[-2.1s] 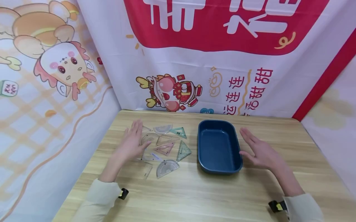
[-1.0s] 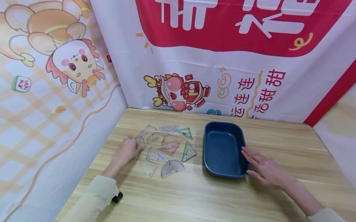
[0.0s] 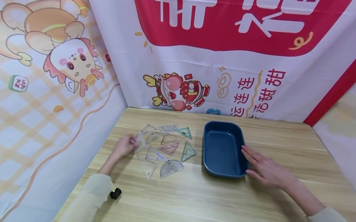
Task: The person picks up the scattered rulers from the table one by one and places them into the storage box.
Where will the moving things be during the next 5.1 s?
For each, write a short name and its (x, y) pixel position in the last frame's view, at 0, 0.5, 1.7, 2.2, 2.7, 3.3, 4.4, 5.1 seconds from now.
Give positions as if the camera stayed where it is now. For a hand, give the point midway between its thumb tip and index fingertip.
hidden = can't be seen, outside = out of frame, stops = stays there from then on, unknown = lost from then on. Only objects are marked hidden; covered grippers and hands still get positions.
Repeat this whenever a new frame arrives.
clear triangle ruler: (140, 144) (141, 146) (160, 140) (169, 139) (178, 139) (187, 140) (207, 145) (222, 148)
left hand: (135, 144) (136, 142) (156, 141) (165, 141) (173, 141) (182, 143) (200, 145) (213, 148)

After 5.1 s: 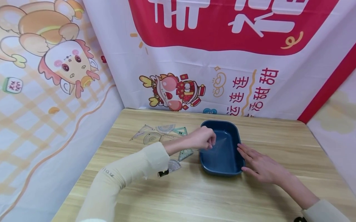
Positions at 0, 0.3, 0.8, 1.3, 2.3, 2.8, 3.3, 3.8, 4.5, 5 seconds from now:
clear triangle ruler: (217, 146) (221, 148) (219, 153) (215, 158) stops
left hand: (209, 146) (212, 145) (216, 148) (218, 151) (215, 144) (206, 140) (191, 141) (185, 149) stops

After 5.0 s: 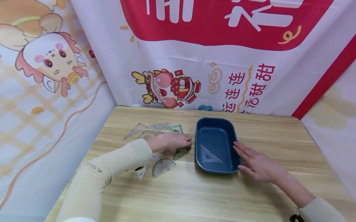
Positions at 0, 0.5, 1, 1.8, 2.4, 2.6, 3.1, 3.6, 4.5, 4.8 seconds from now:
green-tinted triangle ruler: (181, 152) (180, 152) (182, 153) (186, 148) (185, 143) (188, 142) (200, 141) (213, 144) (216, 147) (215, 148)
left hand: (180, 149) (181, 148) (176, 149) (180, 142) (182, 137) (186, 136) (200, 136) (210, 136) (218, 142) (218, 142)

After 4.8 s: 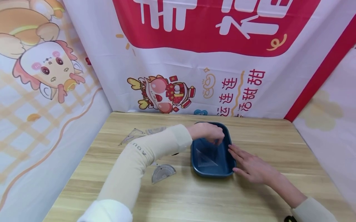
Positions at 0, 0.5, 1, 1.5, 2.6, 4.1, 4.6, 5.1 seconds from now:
grey translucent protractor: (163, 172) (163, 172) (163, 172) (163, 172) (164, 171) (166, 165) (168, 158) (172, 152)
left hand: (213, 145) (211, 140) (200, 141) (183, 151) (162, 172) (168, 160) (170, 154) (175, 148)

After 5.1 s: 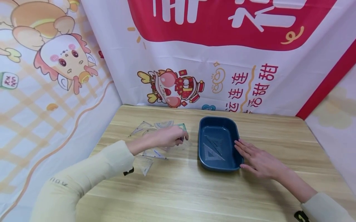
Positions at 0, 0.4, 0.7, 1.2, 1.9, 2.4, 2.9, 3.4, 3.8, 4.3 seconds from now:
grey translucent protractor: (180, 146) (189, 140) (196, 136) (207, 133) (210, 136) (212, 136) (215, 139) (219, 143) (220, 147) (218, 150)
left hand: (183, 141) (191, 136) (197, 133) (206, 130) (210, 132) (212, 132) (217, 132) (222, 135) (225, 139) (223, 136)

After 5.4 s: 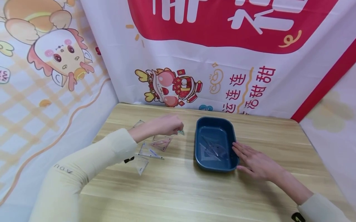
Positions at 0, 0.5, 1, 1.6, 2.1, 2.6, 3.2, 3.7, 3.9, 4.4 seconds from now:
clear triangle ruler with blue mark: (149, 152) (149, 152) (151, 155) (152, 155) (152, 154) (152, 153) (155, 150) (168, 145) (173, 144) (183, 140)
left hand: (177, 133) (160, 143) (153, 152) (152, 153) (152, 152) (152, 152) (159, 149) (169, 145) (174, 144) (186, 139)

